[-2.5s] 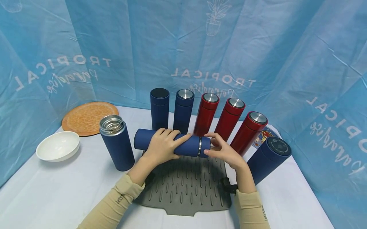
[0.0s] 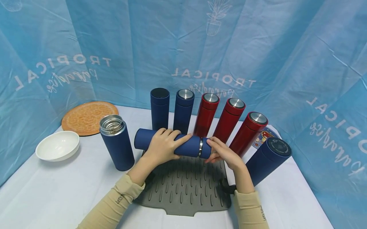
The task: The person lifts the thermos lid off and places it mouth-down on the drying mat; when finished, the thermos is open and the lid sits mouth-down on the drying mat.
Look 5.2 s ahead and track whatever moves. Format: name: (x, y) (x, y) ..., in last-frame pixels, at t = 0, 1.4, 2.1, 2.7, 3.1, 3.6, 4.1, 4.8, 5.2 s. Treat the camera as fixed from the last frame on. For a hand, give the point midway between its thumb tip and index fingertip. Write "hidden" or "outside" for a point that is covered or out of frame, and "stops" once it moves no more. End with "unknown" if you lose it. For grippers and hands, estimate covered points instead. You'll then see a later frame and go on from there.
navy blue thermos body: (169, 142) (166, 134) (148, 122) (141, 123) (138, 123) (135, 123) stops
navy blue thermos lid: (206, 148) (214, 141) (211, 142) (209, 143) (209, 143) (209, 143) (204, 143) (179, 145) (173, 147)
left hand: (183, 146) (175, 131) (150, 116) (139, 115) (135, 113) (131, 113) stops
right hand: (203, 141) (211, 136) (209, 138) (207, 138) (206, 139) (205, 139) (200, 138) (173, 144) (167, 146)

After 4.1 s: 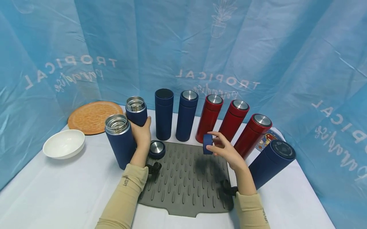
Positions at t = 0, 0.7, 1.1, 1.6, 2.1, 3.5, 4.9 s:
navy blue thermos lid: (208, 144) (182, 146) (176, 147) (173, 150) (173, 150) stops
left hand: (134, 113) (134, 114) (134, 114) (134, 114) (134, 114) (134, 116) (159, 110)
right hand: (204, 139) (177, 144) (170, 147) (167, 149) (167, 150) (208, 146) (208, 150)

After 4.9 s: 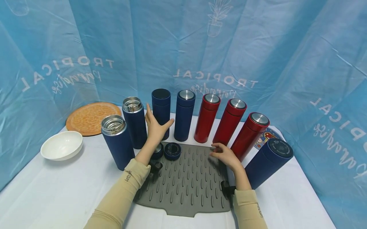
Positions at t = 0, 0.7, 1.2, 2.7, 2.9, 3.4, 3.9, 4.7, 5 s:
navy blue thermos body: (161, 118) (162, 119) (161, 120) (175, 136) (175, 138) (176, 142) stops
navy blue thermos lid: (161, 96) (161, 96) (161, 98) (201, 124) (206, 130) (211, 143) (211, 142) (210, 143) (209, 144)
left hand: (157, 111) (158, 108) (158, 110) (185, 129) (187, 134) (191, 143) stops
right hand: (207, 149) (207, 149) (207, 149) (207, 138) (210, 135) (208, 136) (206, 135) (204, 138) (203, 141)

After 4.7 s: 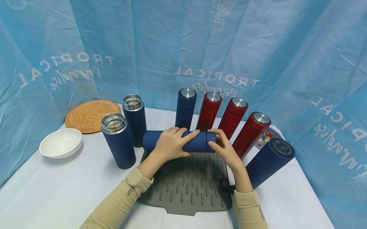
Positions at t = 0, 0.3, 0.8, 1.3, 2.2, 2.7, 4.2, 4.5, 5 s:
right hand: (205, 137) (204, 140) (203, 141) (204, 137) (206, 137) (205, 138) (204, 143) (204, 144) (205, 147)

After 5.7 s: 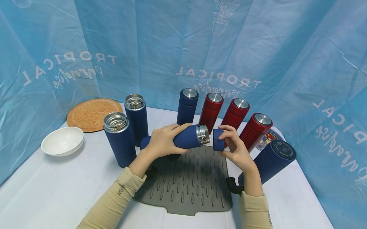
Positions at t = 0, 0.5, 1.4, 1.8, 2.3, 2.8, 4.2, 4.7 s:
navy blue thermos body: (175, 140) (170, 126) (162, 128) (164, 127) (165, 126) (165, 117) stops
navy blue thermos lid: (218, 140) (214, 141) (208, 144) (209, 144) (208, 144) (207, 145) (197, 146) (193, 149)
left hand: (185, 137) (173, 119) (163, 118) (164, 119) (163, 118) (161, 110) (159, 107) (159, 107)
right hand: (215, 146) (210, 144) (204, 146) (204, 146) (203, 146) (202, 147) (190, 145) (188, 147)

